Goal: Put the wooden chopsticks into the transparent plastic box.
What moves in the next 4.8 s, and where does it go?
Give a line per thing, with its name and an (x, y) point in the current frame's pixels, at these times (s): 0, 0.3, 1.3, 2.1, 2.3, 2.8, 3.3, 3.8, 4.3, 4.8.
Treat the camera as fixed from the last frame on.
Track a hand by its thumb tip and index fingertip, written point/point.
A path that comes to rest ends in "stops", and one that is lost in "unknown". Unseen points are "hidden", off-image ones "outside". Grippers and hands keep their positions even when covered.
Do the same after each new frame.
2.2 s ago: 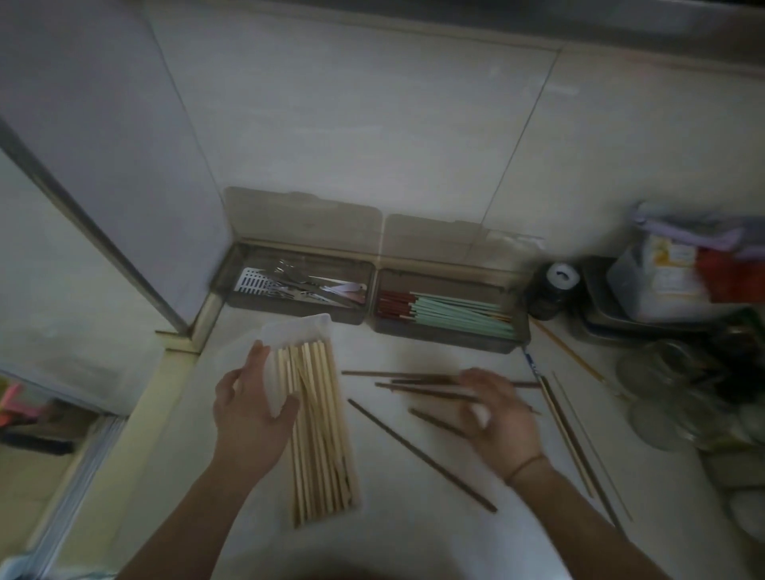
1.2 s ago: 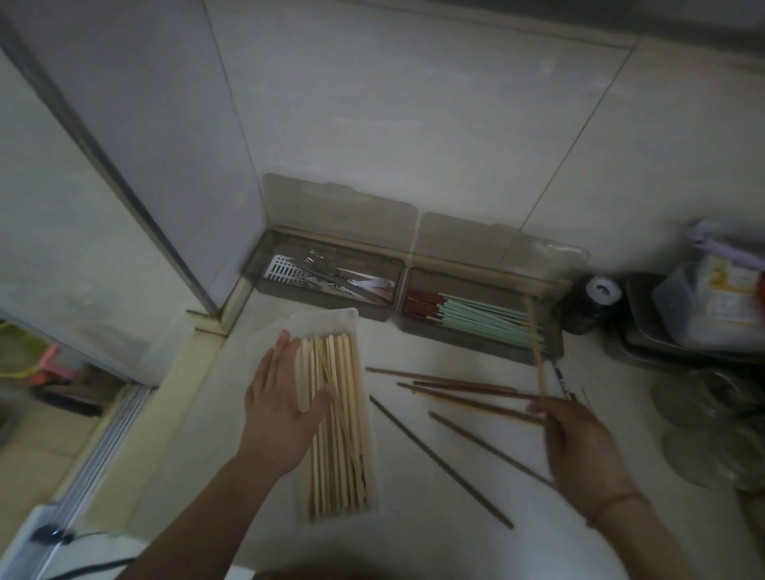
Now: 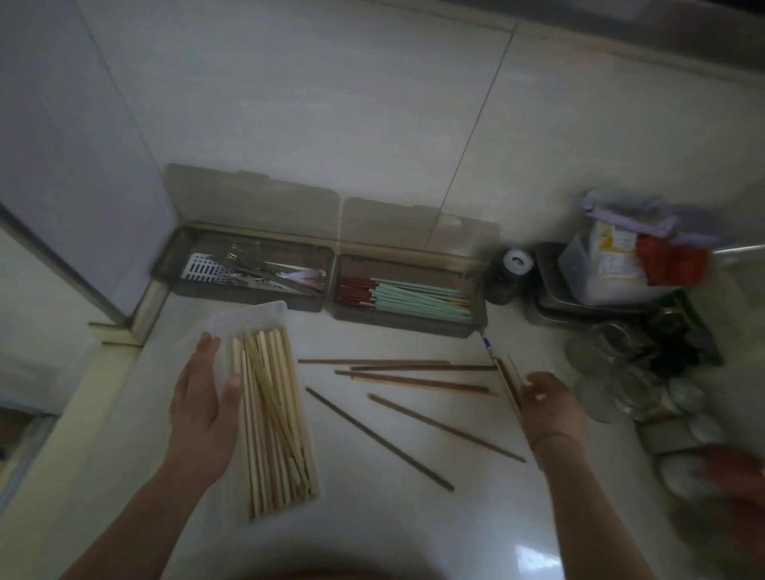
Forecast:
thin pale chopstick: (534, 413) (539, 425) (248, 416) hidden hidden hidden hidden hidden hidden hidden
light chopstick with blue patterned end: (509, 392) (509, 392) (509, 392) (511, 397) (520, 399) (371, 396) (248, 428) (243, 435) (243, 435) hidden
tan wooden chopstick: (423, 386) (423, 386) (423, 386) (423, 386) (423, 386) (423, 386) (423, 386) (423, 386) (421, 397) (241, 387)
right hand: (525, 388)/(523, 379) (535, 418)/(538, 424) (273, 450)/(263, 428) (512, 411)/(520, 416) (523, 403)/(522, 409) (368, 336)/(357, 341) (239, 427)/(235, 427) (412, 397)/(410, 385) (419, 388)/(417, 389) (266, 377)/(250, 381)

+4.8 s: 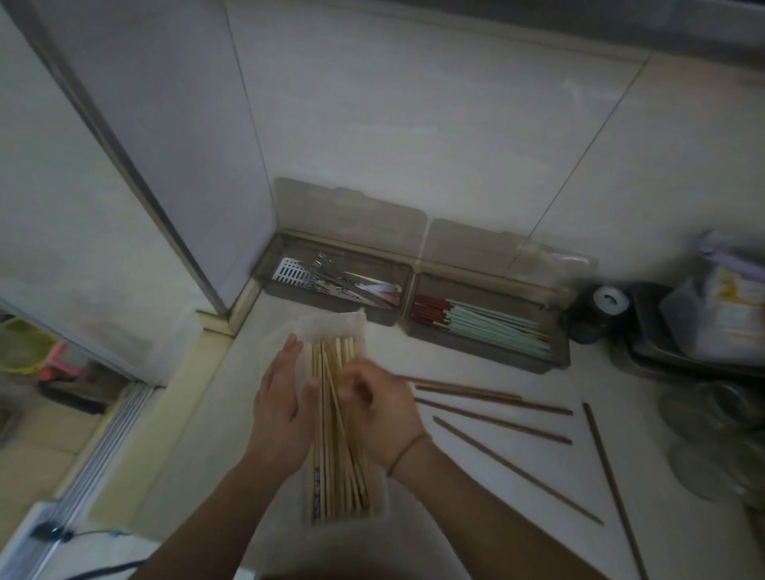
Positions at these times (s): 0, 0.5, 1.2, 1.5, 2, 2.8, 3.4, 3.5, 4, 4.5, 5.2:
brown wooden chopstick: (493, 420) (493, 420) (476, 385) (334, 408) (331, 425) (331, 425) hidden hidden hidden hidden hidden
long dark brown chopstick: (616, 490) (616, 490) (616, 490) (616, 490) (616, 490) (520, 397) (335, 419) (331, 421) hidden hidden hidden
medium brown wooden chopstick: (451, 386) (451, 386) (451, 386) (451, 386) (451, 386) (451, 386) (451, 386) (451, 386) (451, 393) (459, 335) (328, 420)
right hand: (347, 385)/(333, 387) (360, 427)/(354, 427) (476, 384)/(473, 364) (333, 405)/(325, 407) (355, 428)/(350, 413) (513, 385)/(491, 371) (330, 421)/(328, 423) (332, 402)/(325, 400) (467, 411)/(467, 400) (463, 363)/(443, 364) (342, 419)/(331, 407)

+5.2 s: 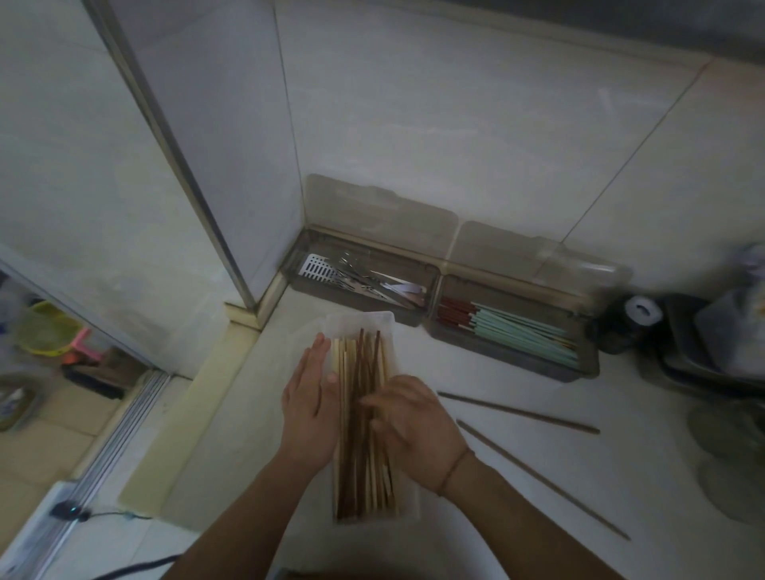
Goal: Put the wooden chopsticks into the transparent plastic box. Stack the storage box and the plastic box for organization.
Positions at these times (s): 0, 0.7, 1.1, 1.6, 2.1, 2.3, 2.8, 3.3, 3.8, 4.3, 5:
brown wooden chopstick: (543, 480) (523, 412) (376, 391) hidden hidden hidden hidden hidden hidden hidden hidden
dark brown wooden chopstick: (474, 477) (474, 477) (474, 477) (474, 477) (491, 436) (448, 416) (360, 414) hidden hidden hidden hidden
dark brown wooden chopstick: (519, 411) (519, 411) (519, 411) (519, 411) (519, 411) (519, 411) (519, 411) (533, 429) (368, 397) (359, 416) hidden
right hand: (372, 418)/(360, 406) (515, 402)/(509, 402) (368, 375)/(357, 368) (423, 418)/(417, 415) (499, 436)/(498, 454) (441, 399)/(446, 369) (357, 452)/(358, 442) (526, 429)/(529, 435) (353, 404)/(347, 402) (366, 401)/(358, 392) (348, 422)/(355, 364)

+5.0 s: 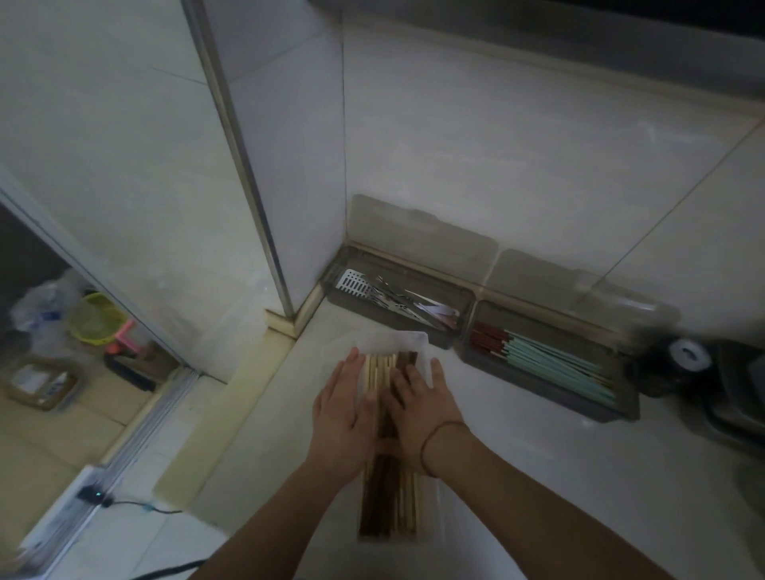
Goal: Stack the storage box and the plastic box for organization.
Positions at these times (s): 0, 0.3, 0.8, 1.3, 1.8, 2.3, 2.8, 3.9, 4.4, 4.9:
transparent plastic box with hinged lid: (394, 439) (388, 442) (405, 440) (396, 419) (319, 396) (318, 398) (323, 395) (319, 401) (311, 407) (311, 406)
pale bamboo chopstick: hidden hidden hidden hidden (417, 368) (420, 429) (394, 436) (398, 409) (433, 462) (309, 401)
left hand: (368, 389)/(360, 350) (310, 384)/(291, 369) (409, 432)/(409, 409) (434, 506)/(427, 476) (287, 452)/(309, 420) (297, 477)/(310, 390) (286, 479)/(315, 385) (264, 421)/(319, 343) (235, 335)/(280, 333) (237, 330)/(278, 326)
right hand: (376, 439)/(386, 381) (413, 409)/(419, 378) (467, 448)/(443, 433) (405, 380)/(412, 331) (370, 429)/(380, 381) (396, 488)/(423, 488) (371, 418)/(363, 444) (377, 404)/(377, 423) (429, 463)/(427, 428) (299, 440)/(302, 430)

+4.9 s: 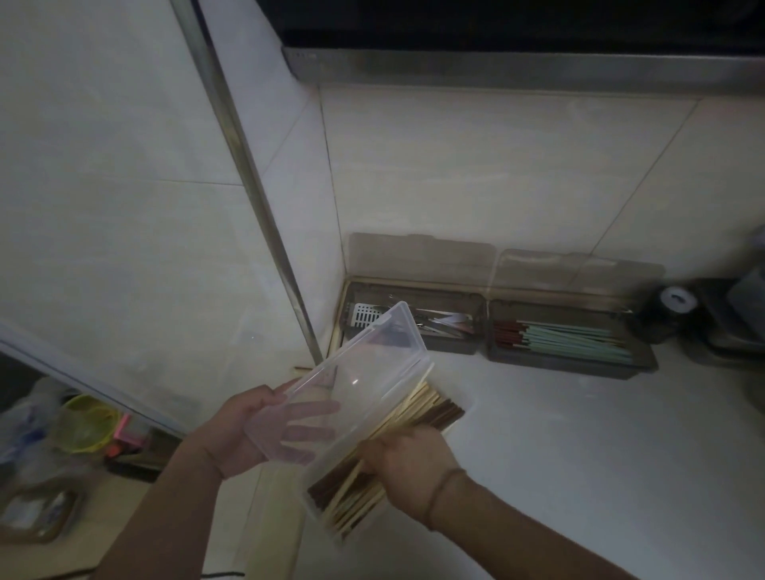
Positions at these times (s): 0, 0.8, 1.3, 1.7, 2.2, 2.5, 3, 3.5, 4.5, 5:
transparent plastic box with hinged lid: (382, 450) (386, 457) (397, 436) (398, 414) (380, 408) (380, 408) (380, 408) (383, 400) (384, 409) (406, 405)
gray storage box with metal cutlery: (414, 318) (414, 318) (414, 318) (414, 318) (414, 318) (414, 318) (414, 318) (414, 318) (413, 311) (496, 307)
gray storage box with green chopsticks: (568, 338) (568, 338) (568, 338) (568, 338) (569, 336) (570, 333) (592, 346) (687, 368) stops
left hand: (295, 399)/(321, 381) (362, 495)/(374, 411) (401, 514)/(380, 450) (396, 481)/(378, 432) (522, 356)/(490, 300) (521, 329)/(492, 293) (500, 367)/(481, 321) (440, 395)/(430, 327) (448, 432)/(427, 357) (452, 432)/(458, 367)
right hand: (379, 486)/(381, 475) (504, 362)/(482, 359) (450, 399)/(454, 386) (496, 369)/(505, 346) (586, 287)/(593, 256) (575, 369)/(573, 363) (569, 383)/(559, 328) (495, 299)/(498, 271) (424, 345)/(416, 303) (516, 330)/(504, 295)

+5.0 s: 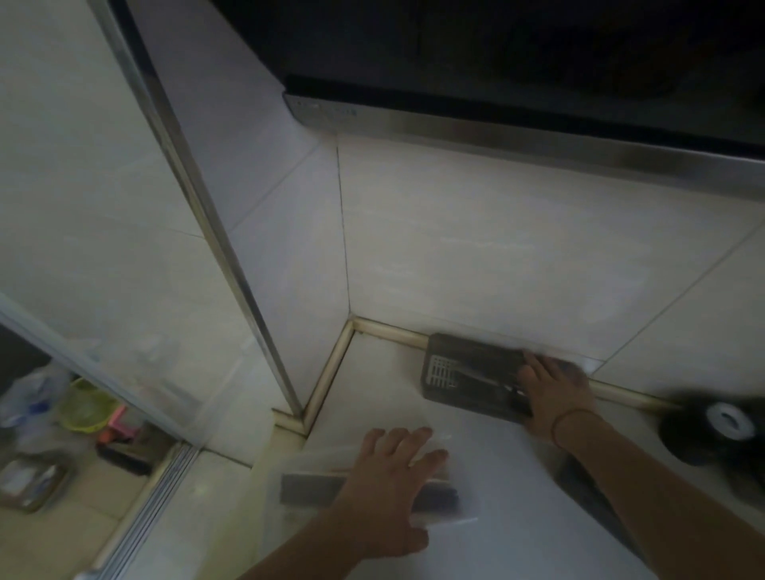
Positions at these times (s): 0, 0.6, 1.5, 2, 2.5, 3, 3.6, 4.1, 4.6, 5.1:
transparent plastic box with hinged lid: (371, 493) (391, 444) (415, 346) (410, 362) stops
gray storage box with metal cutlery: (504, 383) (562, 410) (539, 454) (469, 456) (456, 387) (413, 332) (424, 338) stops
gray storage box with green chopsticks: (610, 508) (610, 508) (610, 508) (610, 508) (610, 508) (610, 508) (610, 508) outside outside (463, 329)
left hand: (420, 533)/(444, 453) (428, 494)/(437, 426) (446, 412)/(463, 385) (403, 496)/(398, 425) (391, 404)/(377, 368) (380, 349)/(356, 312) (476, 441)/(478, 396) (719, 548)/(688, 518) (627, 467)/(624, 448) (382, 315)/(371, 306)
right hand: (522, 417)/(515, 372) (605, 434)/(587, 385) (556, 539)/(555, 485) (512, 519)/(543, 449) (509, 452)/(542, 418) (460, 395)/(483, 345) (639, 541)/(655, 507) outside outside (494, 366)/(521, 344)

